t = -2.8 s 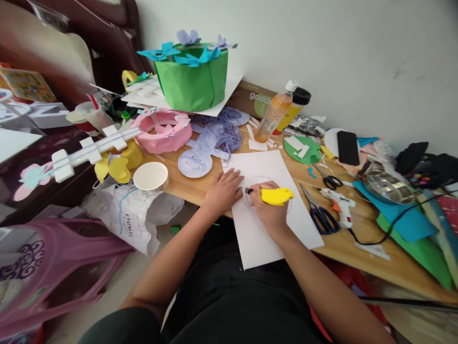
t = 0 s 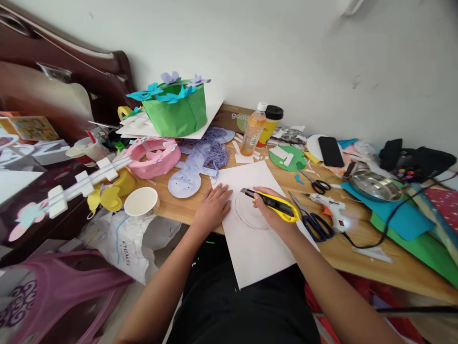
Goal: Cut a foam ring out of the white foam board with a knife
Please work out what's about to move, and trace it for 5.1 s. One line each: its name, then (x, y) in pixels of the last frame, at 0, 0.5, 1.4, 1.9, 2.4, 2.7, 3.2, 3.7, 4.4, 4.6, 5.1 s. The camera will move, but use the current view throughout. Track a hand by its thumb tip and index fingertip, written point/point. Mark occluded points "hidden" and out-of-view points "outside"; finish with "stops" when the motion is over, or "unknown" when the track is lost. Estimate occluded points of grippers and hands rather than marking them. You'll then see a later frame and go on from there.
yellow and black utility knife: (274, 205) (265, 211) (263, 212) (262, 217) (256, 201) (253, 214) (250, 220) (255, 227) (257, 237) (261, 237) (261, 242)
left hand: (229, 202)/(232, 192) (229, 202)/(232, 192) (219, 209)/(226, 199) (197, 238)/(197, 240) (227, 203)/(230, 191) stops
right hand: (255, 196)/(255, 191) (248, 204)/(247, 198) (246, 204)/(246, 199) (248, 206)/(246, 203) (243, 197)/(242, 197) (240, 203)/(239, 202) (238, 208)/(238, 206) (241, 215)/(238, 211) (245, 222)/(239, 216) stops

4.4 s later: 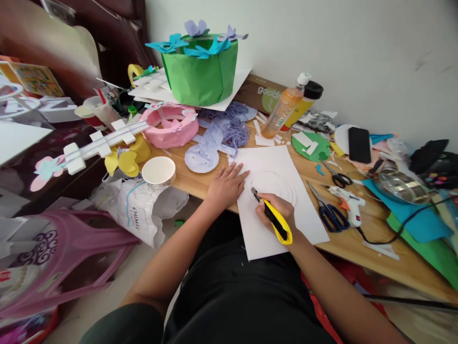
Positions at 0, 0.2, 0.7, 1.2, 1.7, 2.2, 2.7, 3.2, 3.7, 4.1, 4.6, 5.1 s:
yellow and black utility knife: (275, 218) (279, 218) (279, 222) (283, 221) (290, 226) (293, 230) (298, 227) (302, 224) (310, 224) (299, 219) stops
right hand: (263, 203)/(257, 196) (265, 204)/(258, 197) (265, 205)/(259, 198) (267, 206)/(261, 199) (272, 211)/(264, 204) (274, 214)/(266, 207) (277, 213)/(271, 207) (279, 211)/(272, 207) (283, 217)/(275, 210) (276, 211)/(269, 205) (280, 206)/(273, 201) (278, 207)/(269, 201)

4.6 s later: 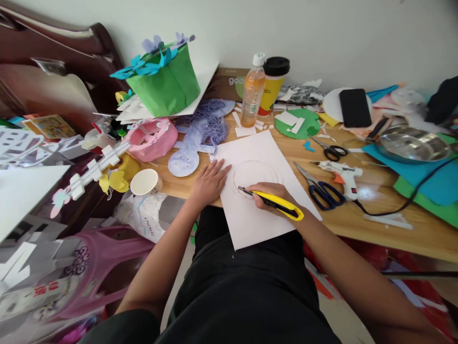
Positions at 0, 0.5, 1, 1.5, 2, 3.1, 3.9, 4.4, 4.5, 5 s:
white foam board with drawn circles: (258, 183) (258, 183) (257, 183) (257, 183) (257, 183) (263, 202) (232, 199) (237, 181) (244, 180) (246, 172)
yellow and black utility knife: (276, 204) (272, 205) (272, 208) (274, 213) (287, 210) (301, 252) (325, 232) hidden hidden hidden
right hand: (256, 195)/(248, 192) (253, 197)/(244, 193) (254, 200)/(244, 197) (255, 202)/(246, 201) (262, 199)/(254, 196) (263, 238)/(259, 208) (312, 209)/(311, 194) (316, 167)/(300, 164) (332, 184)/(304, 176) (276, 205)/(307, 183)

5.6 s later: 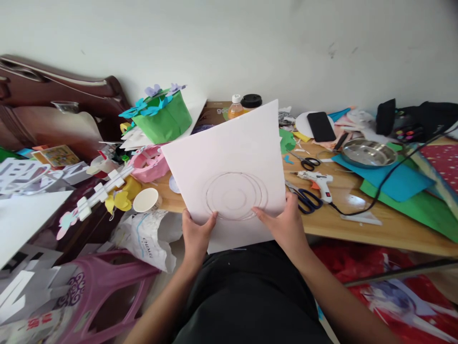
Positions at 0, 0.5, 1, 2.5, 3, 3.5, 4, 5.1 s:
white foam board with drawn circles: (232, 185) (235, 203) (241, 206) (235, 203) (235, 206) (176, 180) (178, 167) (192, 141)
yellow and black utility knife: hidden hidden hidden hidden hidden (255, 192) (256, 193) (231, 221)
left hand: (215, 212)/(198, 210) (215, 225)/(218, 214) (226, 227)/(227, 219) (225, 234)/(226, 223) (225, 233)/(227, 222) (181, 221)/(179, 209) (180, 214)/(179, 205) (199, 216)/(195, 219)
right hand: (254, 208)/(278, 197) (253, 208)/(277, 185) (244, 224)/(239, 215) (243, 216)/(231, 196) (241, 217)/(229, 198) (260, 196)/(262, 186) (250, 200)/(254, 195) (245, 232)/(232, 214)

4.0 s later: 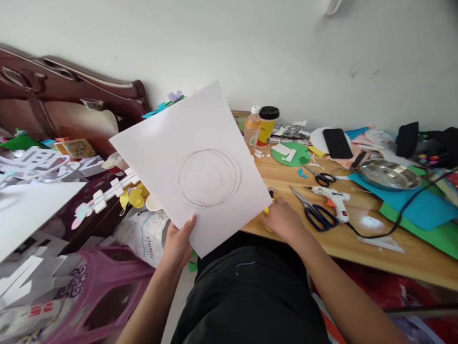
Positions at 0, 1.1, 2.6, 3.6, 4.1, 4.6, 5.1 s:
white foam board with drawn circles: (197, 170) (213, 146) (227, 167) (229, 170) (237, 180) stops
yellow and black utility knife: (268, 203) (249, 229) (251, 227) (249, 225) (250, 227) (251, 229) (252, 231)
left hand: (196, 216)/(193, 207) (213, 220)/(208, 222) (216, 216)/(215, 214) (217, 218)/(216, 217) (221, 219)/(221, 216) (220, 221)/(220, 219) (223, 226)/(224, 224)
right hand: (262, 209)/(266, 205) (262, 242)/(250, 222) (260, 236)/(250, 221) (264, 238)/(252, 220) (268, 240)/(254, 223) (278, 239)/(257, 223) (273, 246)/(257, 227)

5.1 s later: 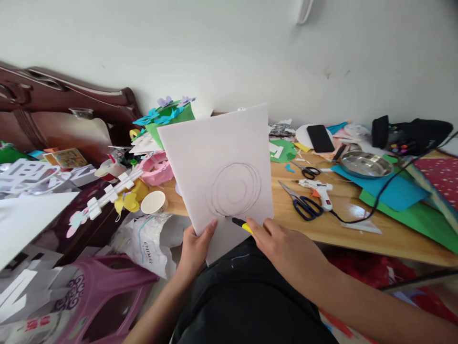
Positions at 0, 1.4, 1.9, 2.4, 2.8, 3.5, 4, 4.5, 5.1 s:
white foam board with drawn circles: (225, 179) (213, 179) (225, 185) (237, 192) (250, 208) (248, 202) stops
yellow and black utility knife: (243, 225) (327, 224) (289, 254) (332, 216) (261, 215) (250, 215) (248, 212) (255, 215) (259, 214)
left hand: (216, 222)/(217, 220) (192, 202)/(198, 198) unknown
right hand: (263, 237)/(247, 221) (322, 235)/(311, 223) (288, 260)/(281, 242) (329, 232)/(334, 213) (270, 220)/(261, 210) (255, 222)/(248, 211) (278, 224)/(252, 213) (287, 224)/(258, 216) (289, 218)/(262, 215)

